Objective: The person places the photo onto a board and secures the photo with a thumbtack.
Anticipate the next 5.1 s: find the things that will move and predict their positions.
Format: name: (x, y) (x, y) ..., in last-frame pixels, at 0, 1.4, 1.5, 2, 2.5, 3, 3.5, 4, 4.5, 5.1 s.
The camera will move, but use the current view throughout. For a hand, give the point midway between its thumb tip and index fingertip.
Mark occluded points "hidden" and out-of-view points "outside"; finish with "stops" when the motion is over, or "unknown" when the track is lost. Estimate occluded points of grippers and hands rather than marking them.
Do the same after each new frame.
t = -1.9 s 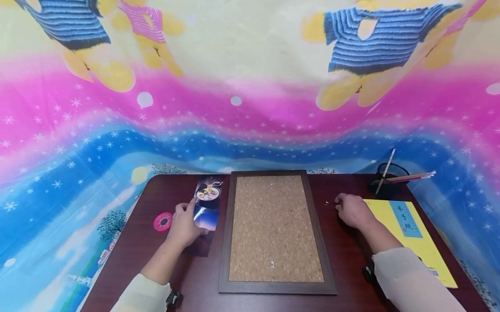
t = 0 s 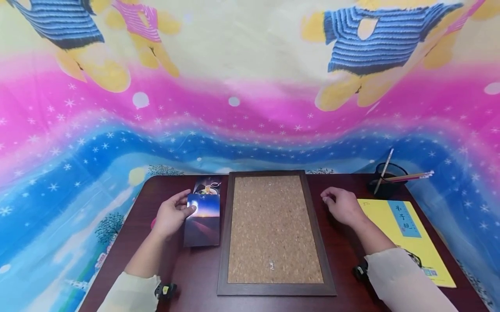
sunset road photo: (202, 220) (219, 206) (221, 206) (232, 204) (240, 205) (246, 204) (252, 201) (254, 200) stops
small clear thumbtack: (323, 199) (305, 192) (303, 192) (298, 191) (292, 190) (286, 189) (279, 187) (272, 186) (266, 184) (262, 182)
left hand: (194, 199) (210, 186) (213, 185) (222, 185) (232, 186) (239, 186) (245, 184) (249, 183) stops
right hand: (327, 197) (310, 192) (308, 192) (301, 189) (294, 188) (287, 187) (281, 186) (274, 186) (269, 183) (264, 181)

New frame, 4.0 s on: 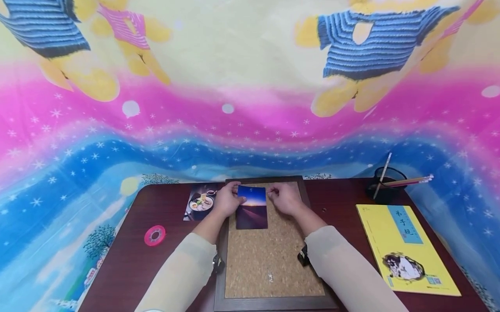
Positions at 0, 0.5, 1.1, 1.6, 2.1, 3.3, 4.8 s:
small clear thumbtack: (269, 193) (263, 191) (259, 190) (255, 189) (253, 188) hidden hidden
right hand: (271, 193) (266, 191) (261, 188) (257, 188) (254, 188) stops

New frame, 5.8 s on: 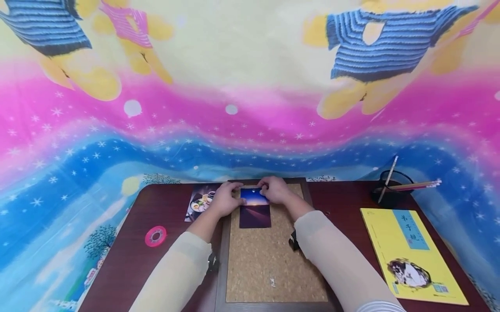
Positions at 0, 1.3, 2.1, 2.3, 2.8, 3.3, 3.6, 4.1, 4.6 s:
left hand: (246, 192) (219, 198) (202, 202) (200, 204) (200, 206) stops
right hand: (261, 189) (294, 192) (319, 201) (326, 203) (332, 210) (330, 213) stops

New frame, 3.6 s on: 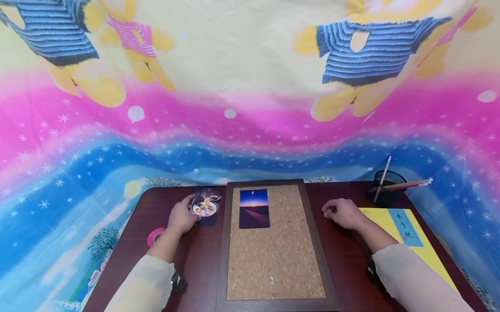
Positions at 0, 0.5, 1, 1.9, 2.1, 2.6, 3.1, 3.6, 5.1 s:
ramen bowl photo: (205, 207) (205, 209) (205, 209) (204, 209) (207, 209) (217, 216) (228, 222) (239, 231) (257, 251)
small clear thumbtack: (324, 213) (323, 214) (322, 214) (323, 213) (324, 213) (323, 213) (317, 216) (310, 219) (283, 228)
left hand: (197, 206) (197, 208) (197, 209) (196, 209) (199, 211) (210, 217) (221, 222) (231, 230) (249, 252)
right hand: (328, 213) (327, 214) (326, 213) (327, 213) (328, 213) (327, 213) (322, 216) (315, 220) (286, 229)

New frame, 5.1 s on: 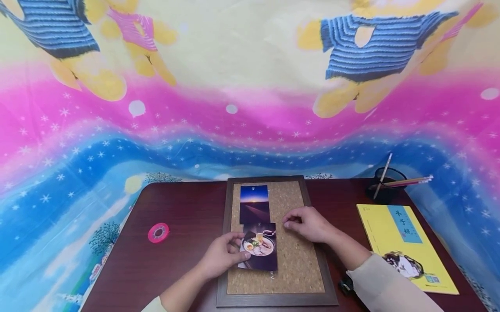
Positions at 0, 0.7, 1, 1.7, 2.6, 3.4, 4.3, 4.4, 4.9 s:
small clear thumbtack: (284, 224) (271, 224) (268, 224) (263, 225) stops
left hand: (250, 247) (252, 257) stops
right hand: (287, 224) (274, 224) (271, 225) (266, 226) stops

